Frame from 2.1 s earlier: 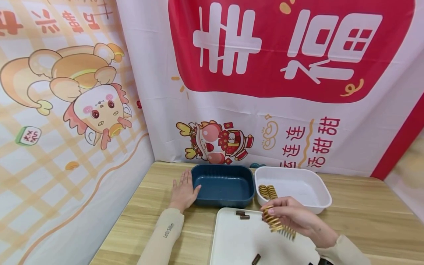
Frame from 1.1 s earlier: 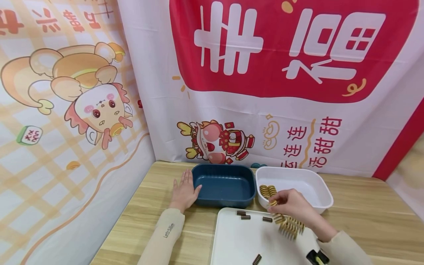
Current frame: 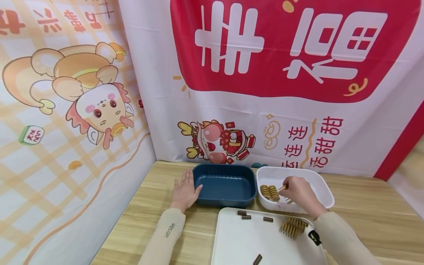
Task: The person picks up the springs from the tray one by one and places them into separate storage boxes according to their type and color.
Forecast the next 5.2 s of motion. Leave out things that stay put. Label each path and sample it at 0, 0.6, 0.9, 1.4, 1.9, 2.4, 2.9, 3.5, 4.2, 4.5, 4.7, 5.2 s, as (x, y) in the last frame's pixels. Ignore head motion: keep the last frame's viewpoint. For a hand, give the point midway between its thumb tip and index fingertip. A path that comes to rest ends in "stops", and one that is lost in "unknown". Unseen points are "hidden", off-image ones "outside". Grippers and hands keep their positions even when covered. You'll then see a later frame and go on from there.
right hand: (279, 191) (282, 191) (283, 192) (280, 192) (282, 192) (285, 191) (289, 202) (291, 223) stops

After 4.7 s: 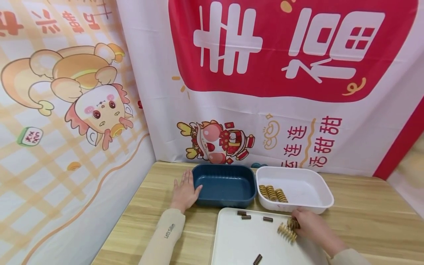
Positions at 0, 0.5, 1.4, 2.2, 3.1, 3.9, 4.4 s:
large gold coil spring: (293, 223) (293, 223) (290, 218) (274, 218) (274, 212) (275, 211) (277, 203)
right hand: (291, 226) (291, 224) (287, 222) (267, 217) (270, 209) (272, 207) (273, 200)

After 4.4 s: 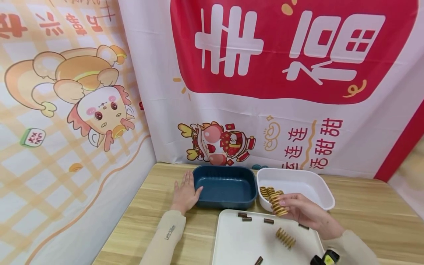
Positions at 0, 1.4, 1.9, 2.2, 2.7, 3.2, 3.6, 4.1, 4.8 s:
large gold coil spring: (278, 205) (290, 191) (292, 195) (291, 195) (291, 196) (294, 196) (297, 196) (314, 195) (314, 195)
right hand: (274, 201) (284, 191) (287, 197) (288, 197) (288, 195) (292, 197) (290, 196) (285, 210) (280, 238)

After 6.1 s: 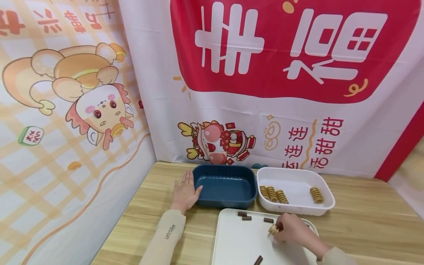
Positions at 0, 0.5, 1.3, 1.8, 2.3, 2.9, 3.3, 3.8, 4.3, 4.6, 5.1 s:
large gold coil spring: (275, 229) (265, 227) (264, 219) (265, 217) (274, 201) (286, 189) (295, 195) stops
right hand: (273, 235) (260, 225) (258, 215) (259, 212) (269, 197) (279, 189) (291, 196) (291, 198) (292, 194) (299, 185) (309, 186)

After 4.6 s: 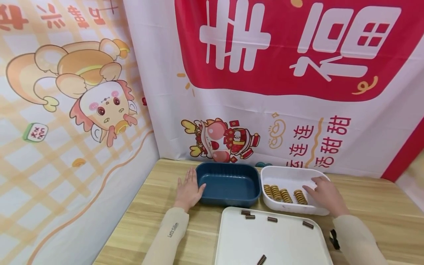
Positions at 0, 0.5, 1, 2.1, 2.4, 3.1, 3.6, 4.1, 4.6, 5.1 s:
small brown spring: (250, 216) (250, 216) (250, 216) hidden hidden hidden (253, 221) (256, 219) (256, 213) (252, 207)
right hand: (304, 184) (314, 185) unknown

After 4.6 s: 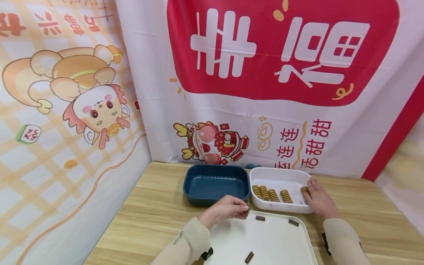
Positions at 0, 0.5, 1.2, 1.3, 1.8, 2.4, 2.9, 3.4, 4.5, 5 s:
small brown spring: (245, 211) (241, 206) (227, 191) (224, 188) (210, 186) hidden hidden hidden (215, 191) (215, 191)
left hand: (245, 208) (243, 202) (227, 186) (224, 184) (210, 184) (203, 183) (203, 183) (206, 181) (249, 252) (246, 254)

